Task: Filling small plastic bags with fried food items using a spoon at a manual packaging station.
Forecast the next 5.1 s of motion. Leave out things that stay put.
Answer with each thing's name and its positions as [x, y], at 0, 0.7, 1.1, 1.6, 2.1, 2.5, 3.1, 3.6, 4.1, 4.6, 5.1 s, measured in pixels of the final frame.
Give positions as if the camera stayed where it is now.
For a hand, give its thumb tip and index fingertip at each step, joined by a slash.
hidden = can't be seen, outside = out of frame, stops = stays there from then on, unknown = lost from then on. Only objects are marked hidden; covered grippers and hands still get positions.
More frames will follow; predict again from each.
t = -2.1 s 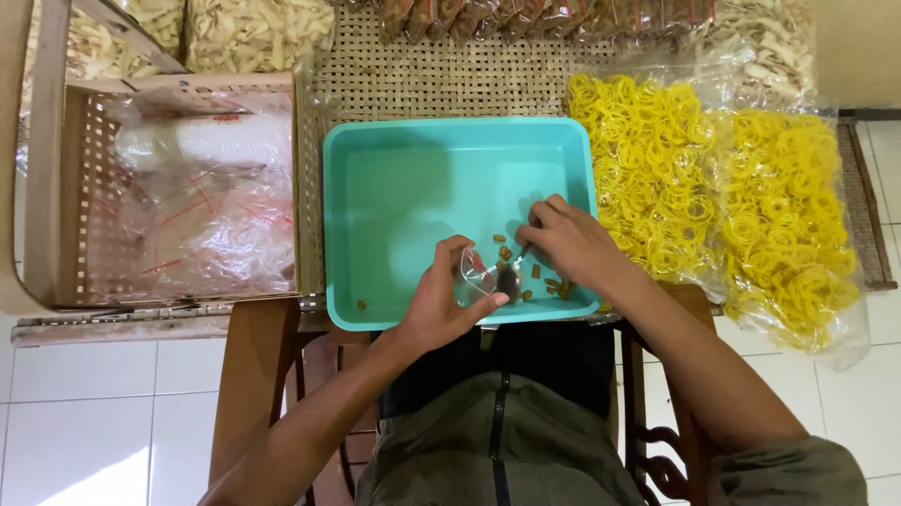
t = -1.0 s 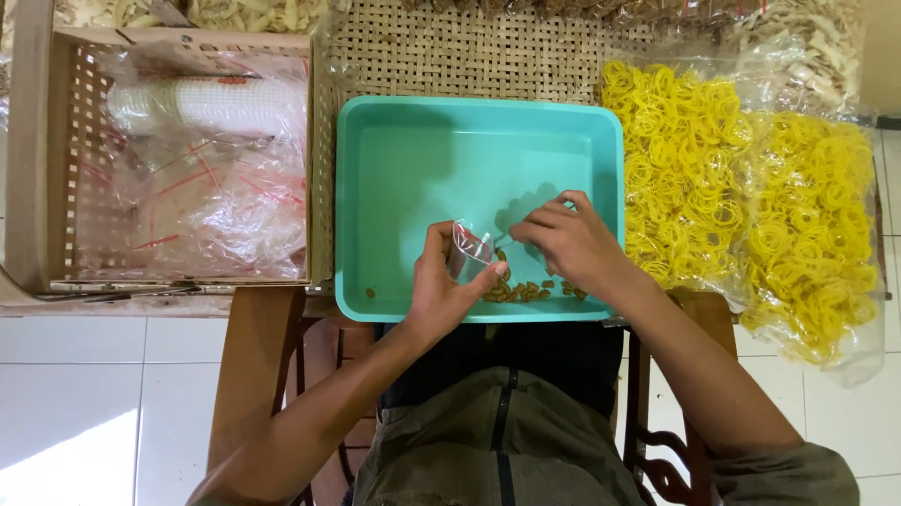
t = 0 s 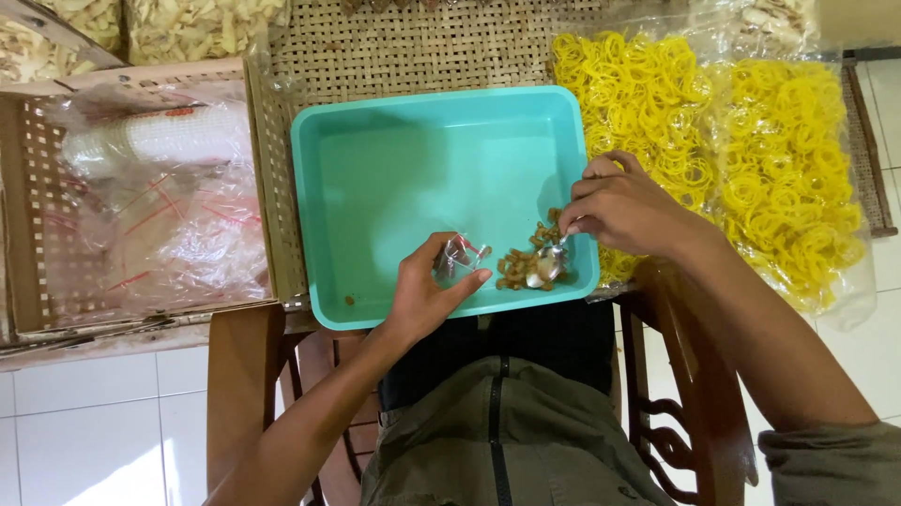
metal spoon: [558, 249] [505, 227] [482, 213] [513, 231] [562, 235] [512, 224] [554, 173] [561, 237] [568, 242] [503, 224] [494, 172]
left hand: [485, 276]/[465, 252] [496, 290]/[480, 258] [467, 258]/[455, 246] [470, 259]/[455, 248] [486, 278]/[473, 259] [500, 299]/[481, 266] [486, 276]/[474, 260] [486, 279]/[471, 262] [485, 280]/[474, 259] [494, 298]/[481, 265] [491, 281]/[478, 267]
right hand: [564, 232]/[568, 235] [555, 198]/[531, 207] [498, 199]/[497, 200] [522, 208]/[521, 216] [563, 221]/[569, 223] [513, 206]/[531, 210] [615, 132]/[579, 149] [571, 205]/[582, 218] [580, 221]/[582, 224] [526, 205]/[534, 208] [531, 150]/[523, 158]

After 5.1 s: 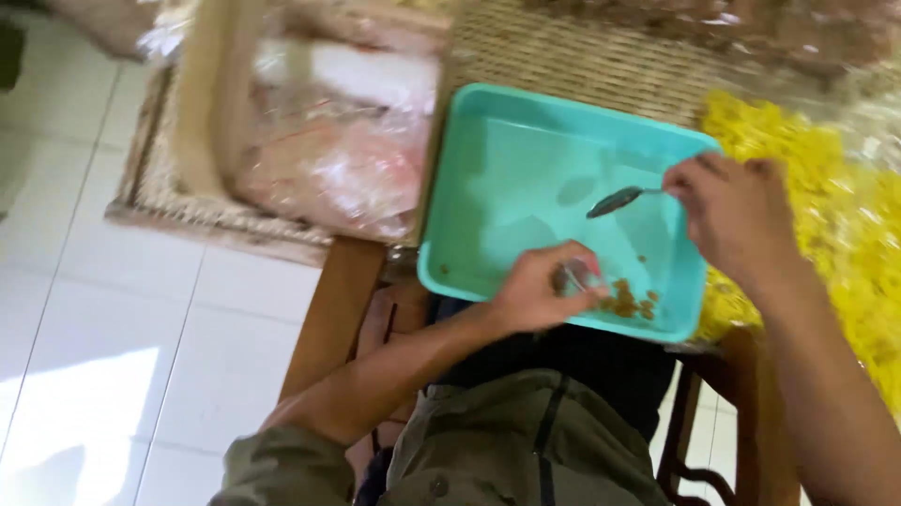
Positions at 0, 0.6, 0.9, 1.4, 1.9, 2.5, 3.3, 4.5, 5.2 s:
small clear plastic bag: [572, 277] [569, 288] [527, 243] [528, 231] [562, 262] [569, 273] [568, 271] [568, 268] [562, 263]
metal spoon: [633, 194] [478, 245] [560, 263] [653, 282] [659, 294] [626, 255] [669, 293] [641, 238] [633, 280]
left hand: [607, 293]/[596, 276] [609, 294]/[591, 276] [574, 241]/[551, 238] [561, 233]/[543, 228] [587, 293]/[566, 248] [592, 291]/[581, 264] [588, 290]/[583, 272] [590, 289]/[586, 271] [585, 281]/[583, 266]
right hand: [680, 184]/[669, 190] [492, 237]/[495, 233] [581, 235]/[588, 243] [662, 268]/[669, 268] [666, 277]/[667, 279] [656, 235]/[663, 253] [692, 256]/[689, 277] [705, 235]/[689, 237] [666, 247]/[659, 258]

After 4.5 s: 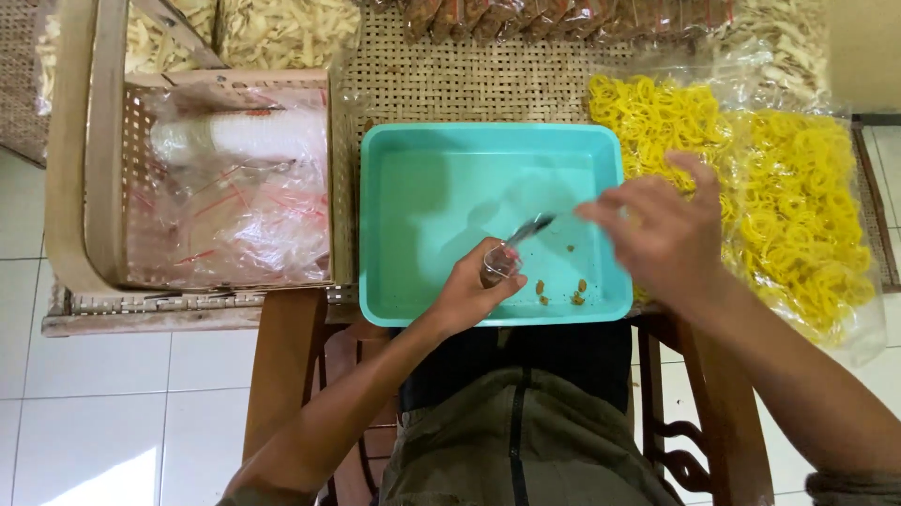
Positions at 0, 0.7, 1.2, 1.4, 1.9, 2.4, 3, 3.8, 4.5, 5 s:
metal spoon: [543, 222] [559, 262] [596, 263] [597, 266] [596, 252] [525, 244] [581, 258] [599, 248] [599, 272] [588, 252]
left hand: [522, 279]/[515, 263] [517, 272]/[512, 260] [513, 273]/[510, 261] [515, 277]/[513, 263] [521, 293]/[520, 274] [520, 284]/[518, 268] [517, 285]/[518, 267] [518, 294]/[518, 273] stops
right hand: [595, 207]/[583, 211] [580, 224]/[577, 236] [597, 229]/[617, 249] [598, 227]/[622, 247] [600, 236]/[607, 241] [546, 217]/[553, 233] [605, 234]/[606, 244] [624, 232]/[629, 237] [602, 244]/[619, 253] [605, 232]/[614, 241]

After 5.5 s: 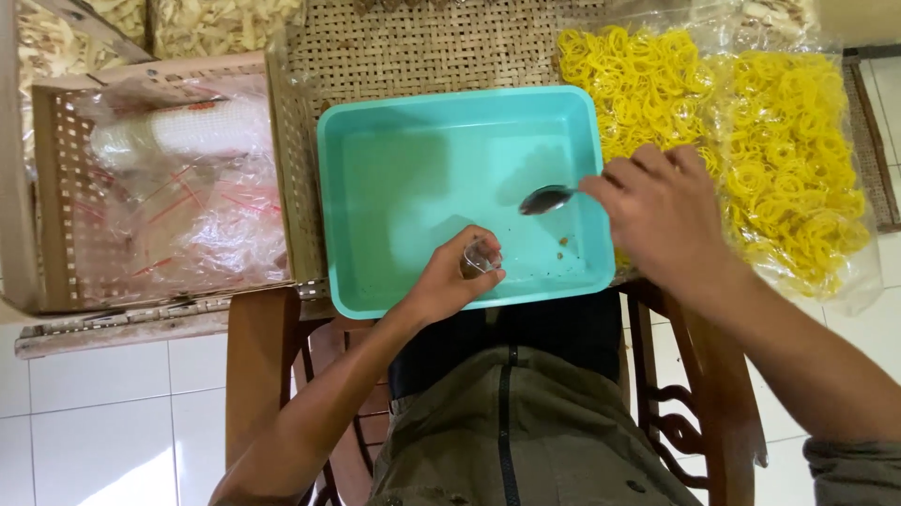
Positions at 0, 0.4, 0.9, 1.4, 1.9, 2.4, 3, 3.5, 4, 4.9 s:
metal spoon: [560, 195] [580, 239] [583, 245] [580, 243] [564, 236] [575, 241] [582, 243] [543, 216] [563, 213] [577, 256]
right hand: [602, 187]/[595, 190] [598, 199]/[609, 215] [588, 207]/[609, 223] [571, 209]/[588, 225] [587, 197]/[594, 214] [578, 205]/[596, 219] [583, 223]/[590, 227] [563, 192]/[564, 205] [604, 188]/[588, 196] [597, 238]/[606, 248]

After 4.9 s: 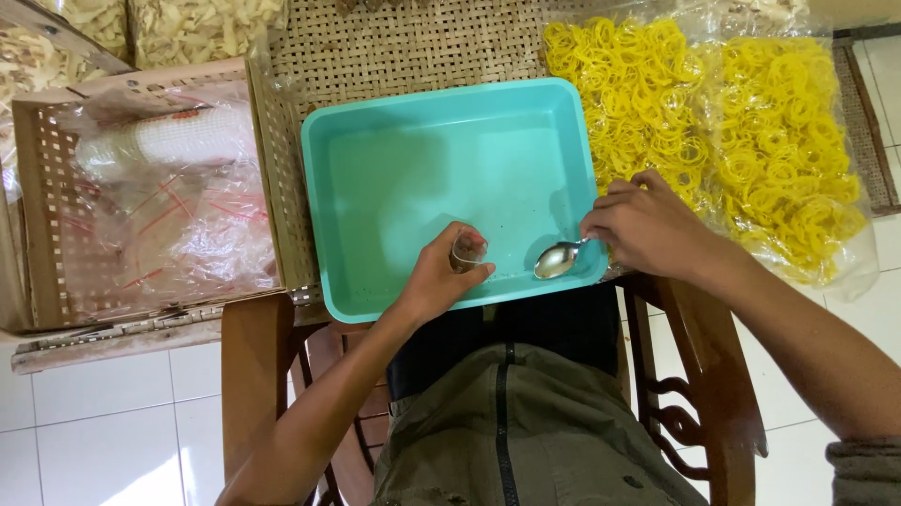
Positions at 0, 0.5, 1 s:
metal spoon: [569, 252] [485, 226] [532, 211]
left hand: [490, 267]/[481, 246] [493, 270]/[481, 247] [481, 244]/[472, 229]
right hand: [588, 232]/[597, 242] [526, 209]/[518, 215] [558, 220]/[555, 219]

